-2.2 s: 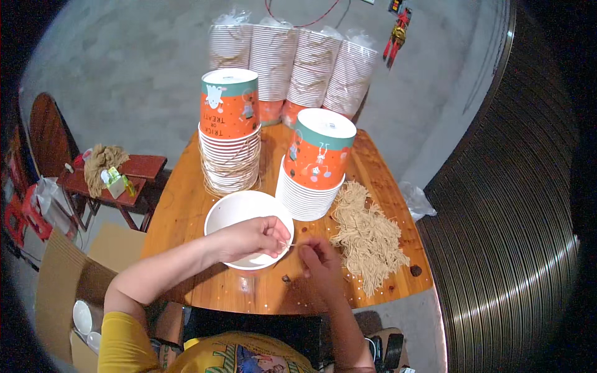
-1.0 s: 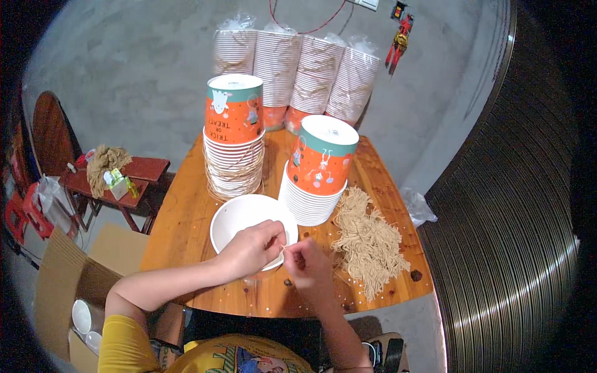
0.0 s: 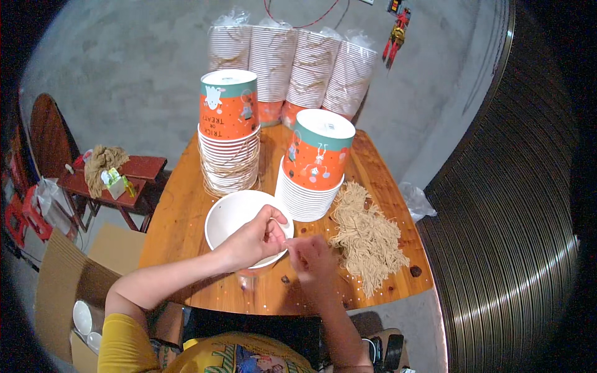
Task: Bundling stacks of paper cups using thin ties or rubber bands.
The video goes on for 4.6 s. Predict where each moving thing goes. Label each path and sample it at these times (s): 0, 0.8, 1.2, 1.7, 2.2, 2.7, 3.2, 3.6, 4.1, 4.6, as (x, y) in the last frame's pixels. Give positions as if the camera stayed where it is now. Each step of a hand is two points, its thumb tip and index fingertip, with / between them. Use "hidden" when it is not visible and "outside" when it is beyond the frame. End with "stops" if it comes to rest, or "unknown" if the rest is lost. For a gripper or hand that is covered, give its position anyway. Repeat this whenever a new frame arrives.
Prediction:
piece of tan twine: (286, 243) (289, 248) (291, 249) (291, 249) (285, 258) (291, 257) (279, 254) (266, 251) (267, 255) (256, 261)
left hand: (283, 246)/(283, 225) (281, 249)/(286, 228) (281, 249)/(286, 228) (280, 248)/(284, 230) (281, 249)/(283, 234) (279, 272)/(269, 257) (243, 263)/(242, 255) (250, 262)/(248, 251) (252, 258)/(249, 255) (251, 256)/(248, 255)
right hand: (291, 250)/(293, 243) (297, 249)/(299, 244) (299, 249)/(300, 246) (299, 251)/(300, 250) (292, 255)/(297, 252) (306, 262)/(309, 255) (296, 256)/(299, 250) (277, 249)/(282, 243) (280, 253)/(285, 250) (268, 263)/(271, 260)

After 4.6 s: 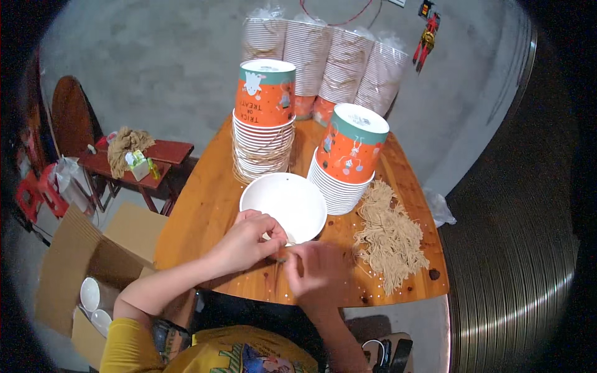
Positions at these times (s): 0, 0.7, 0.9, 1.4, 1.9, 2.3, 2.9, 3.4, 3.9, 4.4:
piece of tan twine: (285, 247) (291, 240) (289, 238) (284, 241) (282, 243) (284, 246) (278, 244) (271, 244) stops
left hand: (281, 242)/(277, 241) (285, 241)/(280, 238) (282, 237)/(276, 235) (278, 241)/(274, 240) (277, 247)/(272, 246) (276, 248)/(275, 239) (273, 245)/(270, 241) (266, 243)/(262, 238) stops
right hand: (298, 251)/(302, 248) (300, 244)/(300, 239) (298, 244)/(300, 239) (289, 245)/(292, 243) (288, 248)/(292, 244) (288, 253)/(295, 251) (281, 251)/(287, 245) (278, 247)/(281, 241) (275, 249)/(279, 243) (272, 249)/(281, 246)

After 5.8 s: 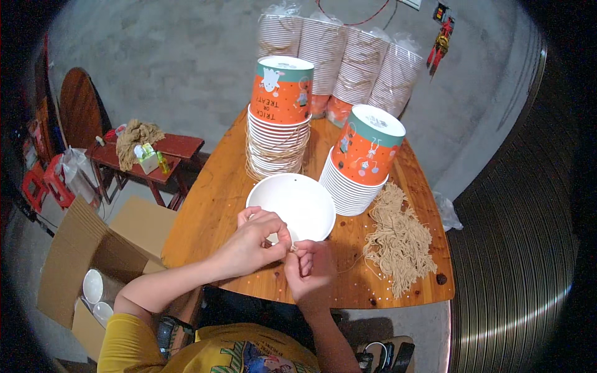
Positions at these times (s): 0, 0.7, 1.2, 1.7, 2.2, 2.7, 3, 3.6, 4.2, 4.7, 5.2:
piece of tan twine: (292, 248) (291, 249) (294, 249) (295, 247) (301, 247) (302, 239) (309, 238) (310, 231) (316, 233) stops
left hand: (285, 246)/(280, 243) (285, 246)/(281, 242) (289, 246)/(287, 244) (289, 245)/(288, 242) (292, 238)/(288, 237) (301, 243)/(297, 241) (302, 232)/(299, 233) (309, 237)/(306, 239) (314, 234)/(312, 237) stops
right hand: (291, 253)/(296, 252) (297, 255)/(302, 250) (302, 252)/(304, 251) (303, 249)/(308, 246) (306, 252)/(310, 249) (303, 243)/(306, 245) (314, 242)/(317, 242) (312, 231)/(316, 231) (315, 243)/(321, 241) (312, 246)/(308, 252) (311, 246)/(310, 245)

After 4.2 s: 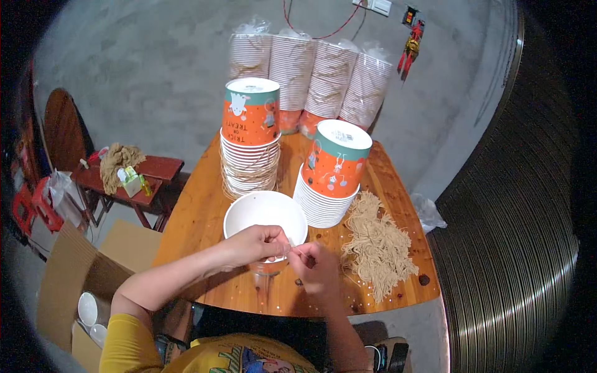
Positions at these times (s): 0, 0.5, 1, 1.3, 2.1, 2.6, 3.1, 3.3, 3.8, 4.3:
right hand: (291, 257)/(296, 255) (288, 260)/(285, 266) (285, 261)/(285, 260) (288, 254)/(291, 252) (285, 256)/(288, 259) (285, 258)/(290, 260) (291, 255)/(293, 256) stops

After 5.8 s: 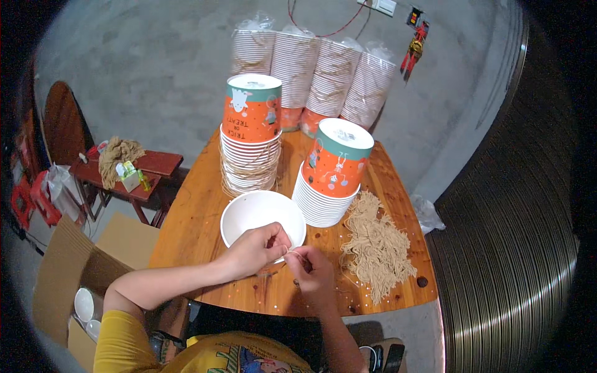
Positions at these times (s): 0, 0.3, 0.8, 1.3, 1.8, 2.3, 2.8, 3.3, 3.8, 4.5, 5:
left hand: (286, 250)/(282, 248) (286, 249)/(284, 239) (287, 247)/(285, 237) (289, 249)/(286, 239) (286, 255)/(287, 248) (285, 248)/(285, 247) (290, 251)/(289, 249) (290, 253)/(295, 245) (291, 253)/(288, 247) (287, 252)/(282, 246) (286, 254)/(278, 247)
right hand: (288, 257)/(292, 257) (295, 252)/(297, 253) (300, 257)/(300, 249) (298, 254)/(297, 253) (300, 251)/(296, 253) (299, 252)/(296, 256) (304, 252)/(301, 257) (304, 254)/(302, 258) (306, 256)/(303, 259) (298, 257)/(298, 250) (289, 257)/(296, 249)

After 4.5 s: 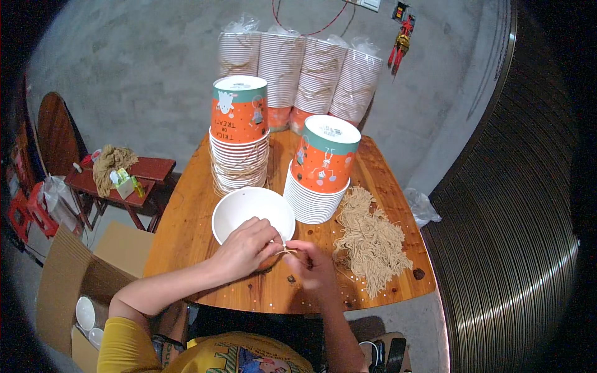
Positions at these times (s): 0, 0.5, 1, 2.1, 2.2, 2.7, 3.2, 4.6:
orange paper bucket with white interior: (254, 226) (254, 226) (254, 225) (267, 232) (267, 233) (264, 233) (264, 231) (252, 231)
piece of tan twine: (286, 251) (288, 251) (286, 260) (265, 227) (266, 227) (270, 230) (267, 227) (331, 239)
left hand: (278, 249)/(273, 243) (278, 252)/(269, 245) (279, 253)/(272, 247) (267, 236)/(260, 235) (267, 233)/(260, 234) (261, 241)/(254, 244) (263, 246)/(254, 247) (211, 224)/(216, 218)
right hand: (290, 254)/(289, 247) (280, 254)/(287, 246) (288, 265)/(293, 259) (272, 226)/(271, 227) (270, 226)/(269, 227) (277, 217)/(283, 219) (275, 208)/(283, 208) (346, 203)/(338, 196)

